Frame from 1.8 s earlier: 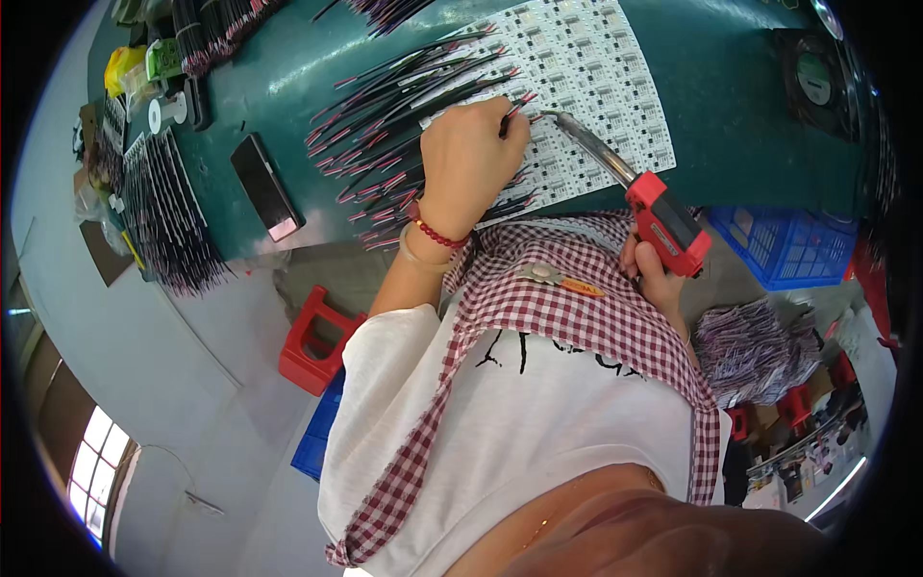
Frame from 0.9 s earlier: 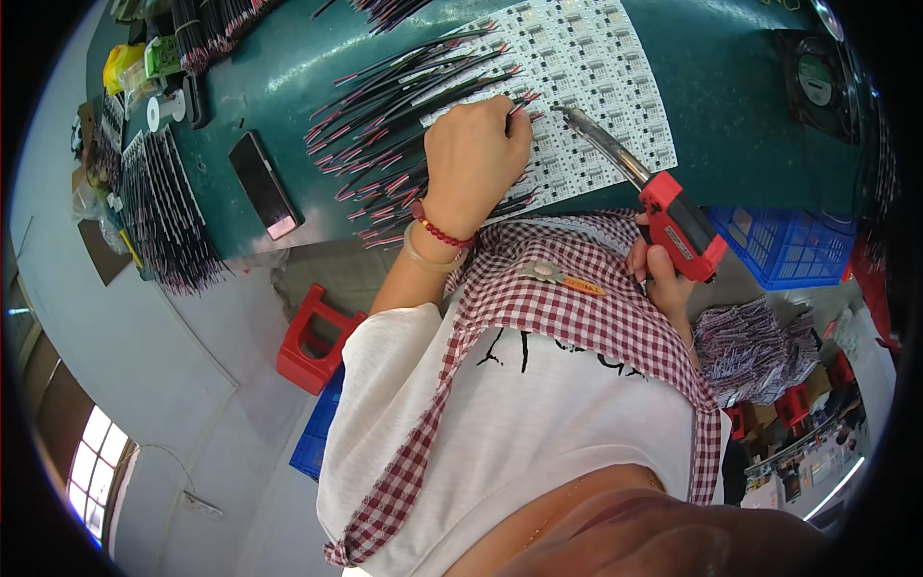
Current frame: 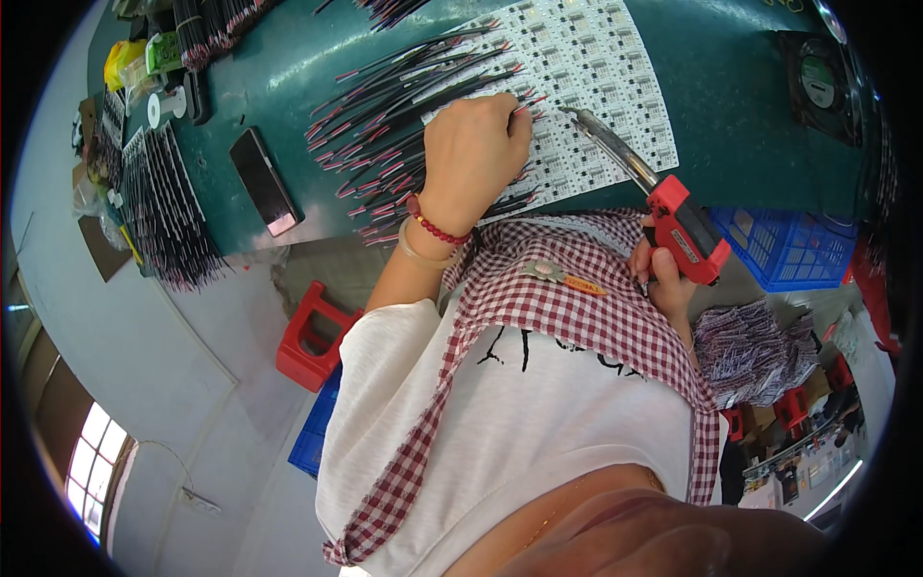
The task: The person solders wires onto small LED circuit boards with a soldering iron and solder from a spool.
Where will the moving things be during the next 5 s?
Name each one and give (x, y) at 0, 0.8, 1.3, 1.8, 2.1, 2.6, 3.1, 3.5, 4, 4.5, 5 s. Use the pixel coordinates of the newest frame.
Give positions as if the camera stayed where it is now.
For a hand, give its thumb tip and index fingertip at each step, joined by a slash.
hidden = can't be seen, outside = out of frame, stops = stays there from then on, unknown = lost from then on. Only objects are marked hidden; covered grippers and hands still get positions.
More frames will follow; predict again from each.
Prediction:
red soldering gun: (672, 212) (671, 226) (687, 226) (677, 227) (664, 220) (659, 218) (667, 220) (662, 224) (666, 229) (660, 230) (676, 236)
small bunch of black wires: (519, 105) (519, 103) (508, 105) (515, 136) stops
left hand: (525, 113)/(511, 120) (532, 115)/(512, 122) (512, 125)/(501, 113) (527, 139)/(517, 137) (530, 140)/(521, 141) stops
right hand: (657, 249)/(645, 222) (642, 261)/(633, 240) (666, 262)/(656, 223) (663, 266)/(651, 229) (651, 257)/(641, 229) (645, 257)/(637, 247) (652, 259)/(645, 235) (650, 259)/(640, 266) (644, 266)/(638, 239) (645, 265)/(640, 241) (652, 271)/(648, 238)

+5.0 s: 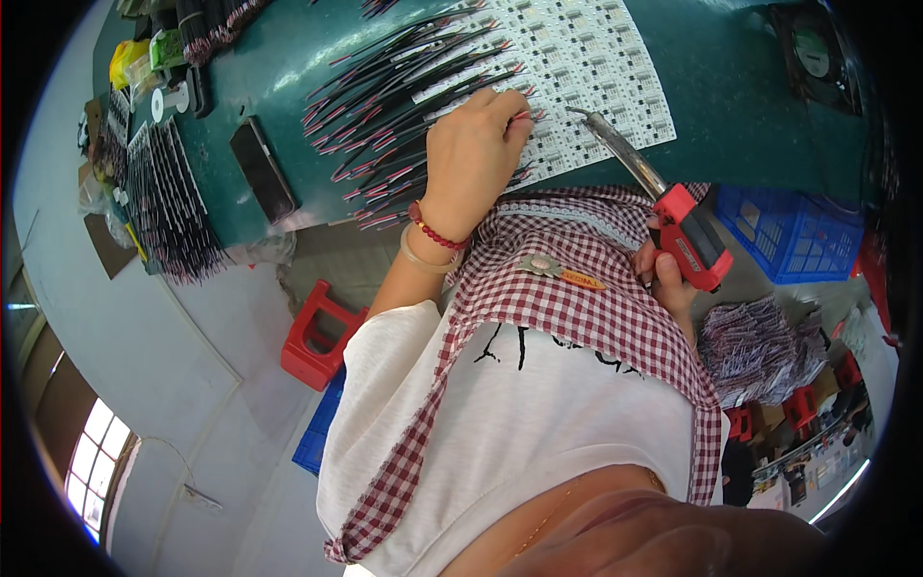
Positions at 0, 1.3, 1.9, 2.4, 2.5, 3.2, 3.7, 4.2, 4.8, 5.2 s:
red soldering gun: (679, 218) (663, 215) (673, 222) (663, 225) (663, 225) (665, 232) (670, 233) (734, 217) (747, 223) (736, 214)
small bunch of black wires: (512, 120) (528, 138) (527, 139) (528, 140) (528, 140) (530, 141) (530, 140) hidden hidden hidden
single black wire with red ends: hidden hidden hidden hidden hidden hidden hidden hidden outside (470, 150)
left hand: (526, 122)/(518, 117) (540, 142)/(525, 141) (540, 141)/(524, 142) (543, 143)/(528, 142) (543, 143)/(528, 142) (543, 143)/(536, 141) (542, 142)/(537, 139) outside outside (524, 147)/(529, 130)
right hand: (655, 254)/(650, 221) (646, 258)/(640, 246) (659, 262)/(651, 232) (646, 263)/(642, 253) (643, 265)/(638, 254) (644, 266)/(640, 272) (648, 267)/(642, 270) (715, 248)/(707, 210) (730, 250)/(719, 217) (719, 244)/(705, 207)

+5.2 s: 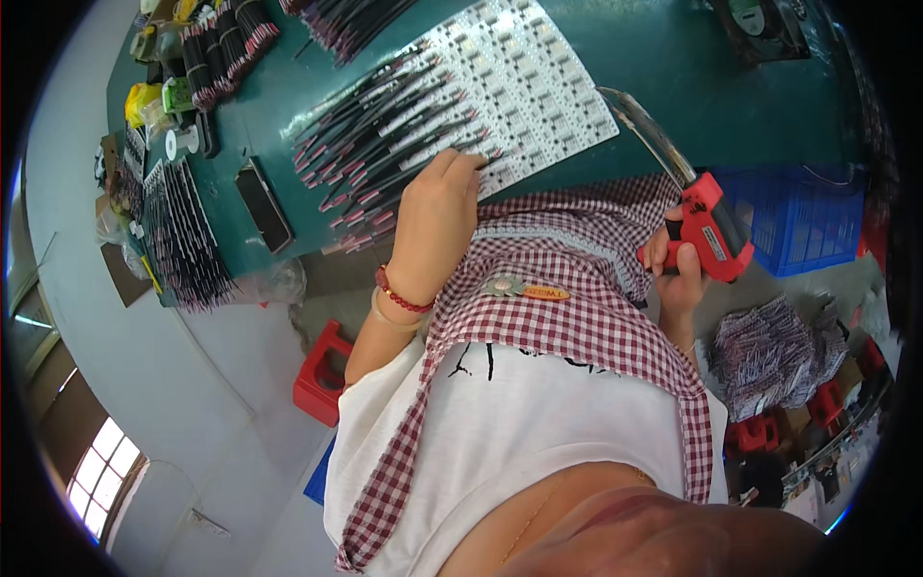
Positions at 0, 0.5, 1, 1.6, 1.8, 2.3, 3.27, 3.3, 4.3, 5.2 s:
red soldering gun: (704, 208) (642, 231) (636, 234) (641, 235) (637, 235) (647, 241) (655, 246) (654, 246) (662, 244) (704, 209)
single black wire with red ends: (433, 182) (451, 207) (447, 209) (445, 207) (444, 208) (442, 210) (441, 205) (442, 205) (439, 202) (420, 215)
left hand: (481, 174)/(485, 158) (498, 180)/(490, 183) stops
right hand: (689, 242)/(672, 208) (634, 268)/(623, 243) (624, 273)/(618, 267) (630, 274)/(622, 250) (623, 277)/(618, 257) (632, 279)/(625, 254) (636, 285)/(629, 256) (636, 285)/(629, 254) (646, 281)/(636, 242) (688, 246)/(673, 207)

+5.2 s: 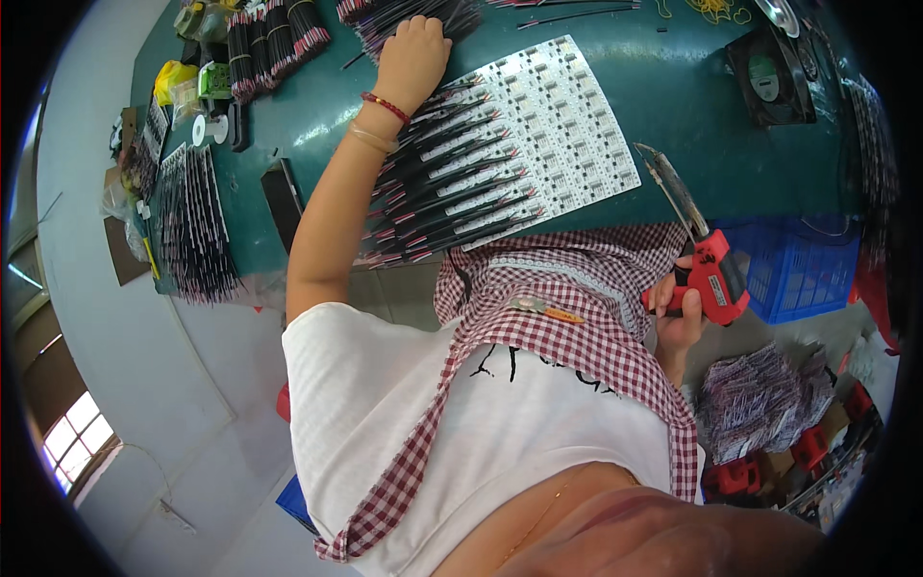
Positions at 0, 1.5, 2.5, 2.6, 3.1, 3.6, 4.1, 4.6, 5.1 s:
red soldering gun: (711, 260) (634, 123) (598, 117) (594, 116) (601, 120) (598, 133) (622, 138) (622, 151) (611, 155)
handful of black wires with red ends: (430, 32) (469, 80) (474, 71) (474, 72) (478, 72) (484, 71) (486, 79) (482, 93) (492, 91)
left hand: (450, 41)/(434, 35) (484, 92)/(476, 88) (480, 86)/(472, 85) (480, 86)/(472, 86) (480, 83)/(470, 83) (481, 80)/(474, 79) (483, 87)/(471, 82) (489, 99)/(477, 98) (493, 99)/(482, 96)
right hand: (695, 292)/(683, 257) (634, 163)/(616, 149) unknown

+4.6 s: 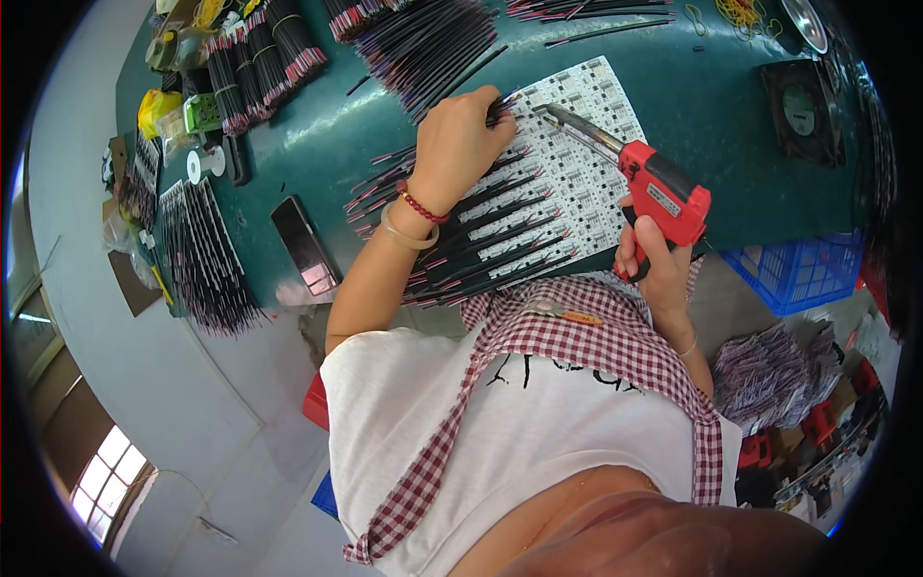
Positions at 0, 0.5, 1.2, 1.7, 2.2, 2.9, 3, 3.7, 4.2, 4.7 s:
red soldering gun: (645, 175) (633, 178) (639, 183) (636, 193) (675, 208) (672, 204) (667, 202) (692, 203) (724, 229) (738, 277)
handful of black wires with red ends: (498, 110) (508, 107) (513, 107) (518, 111) (483, 97) (507, 146) (503, 143) (496, 182) (519, 190) (538, 237)
left hand: (506, 117)/(492, 114) (510, 117)/(497, 112) (512, 115)/(502, 112) (513, 119)/(501, 116) (485, 92)/(475, 92) (515, 154)/(501, 134) (518, 154)/(500, 140) (511, 179)/(498, 168) (535, 188)/(520, 187) (557, 238)/(543, 233)
right hand: (643, 216)/(627, 199) (626, 219)/(616, 233) (631, 226)/(617, 213) (625, 236)/(615, 225) (661, 250)/(647, 222) (661, 243)/(649, 223) (656, 241)/(645, 222) (687, 245)/(663, 221) (716, 262)/(692, 236) (727, 307)/(708, 277)

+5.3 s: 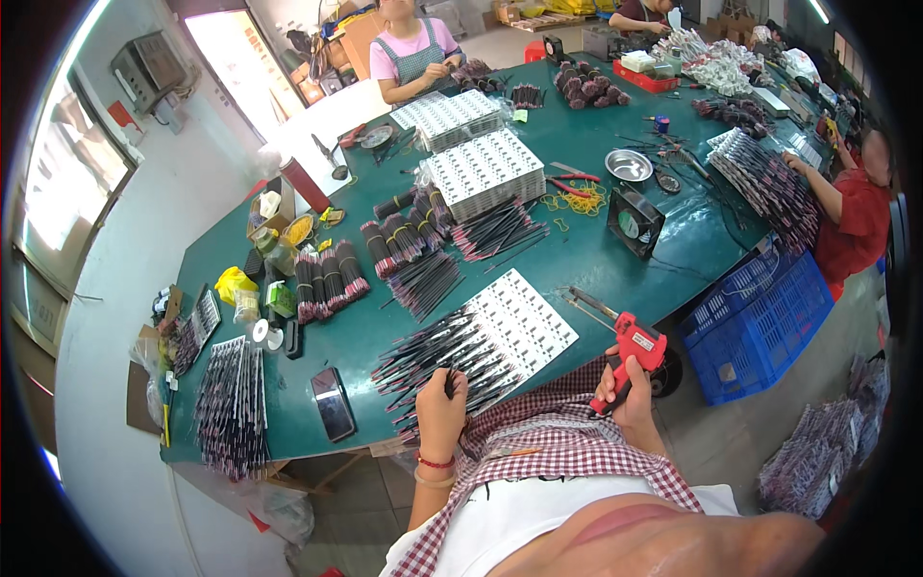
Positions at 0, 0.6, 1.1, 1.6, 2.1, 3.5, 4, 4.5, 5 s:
red soldering gun: (630, 335) (650, 341) (629, 329) (578, 314) (558, 320) (557, 333) (562, 332) (584, 327) (575, 341)
handful of black wires with red ends: (450, 382) (488, 348) (460, 345) (464, 320) (476, 323) (480, 321) (480, 320) (453, 308) (481, 339)
left hand: (462, 375)/(454, 381) (498, 343)/(491, 343) (471, 341)/(462, 343) (473, 318)/(463, 324) (480, 324)/(474, 327) (480, 325)/(476, 326) (480, 324)/(476, 326) (451, 306)/(451, 304) (488, 338)/(479, 340)
right hand: (635, 355)/(614, 351) (654, 363)/(633, 357) (634, 351)/(611, 344) (587, 329)/(569, 334) (562, 337)/(556, 342) (560, 354)/(557, 361) (564, 354)/(557, 358) (585, 346)/(576, 346) (578, 359)/(570, 360)

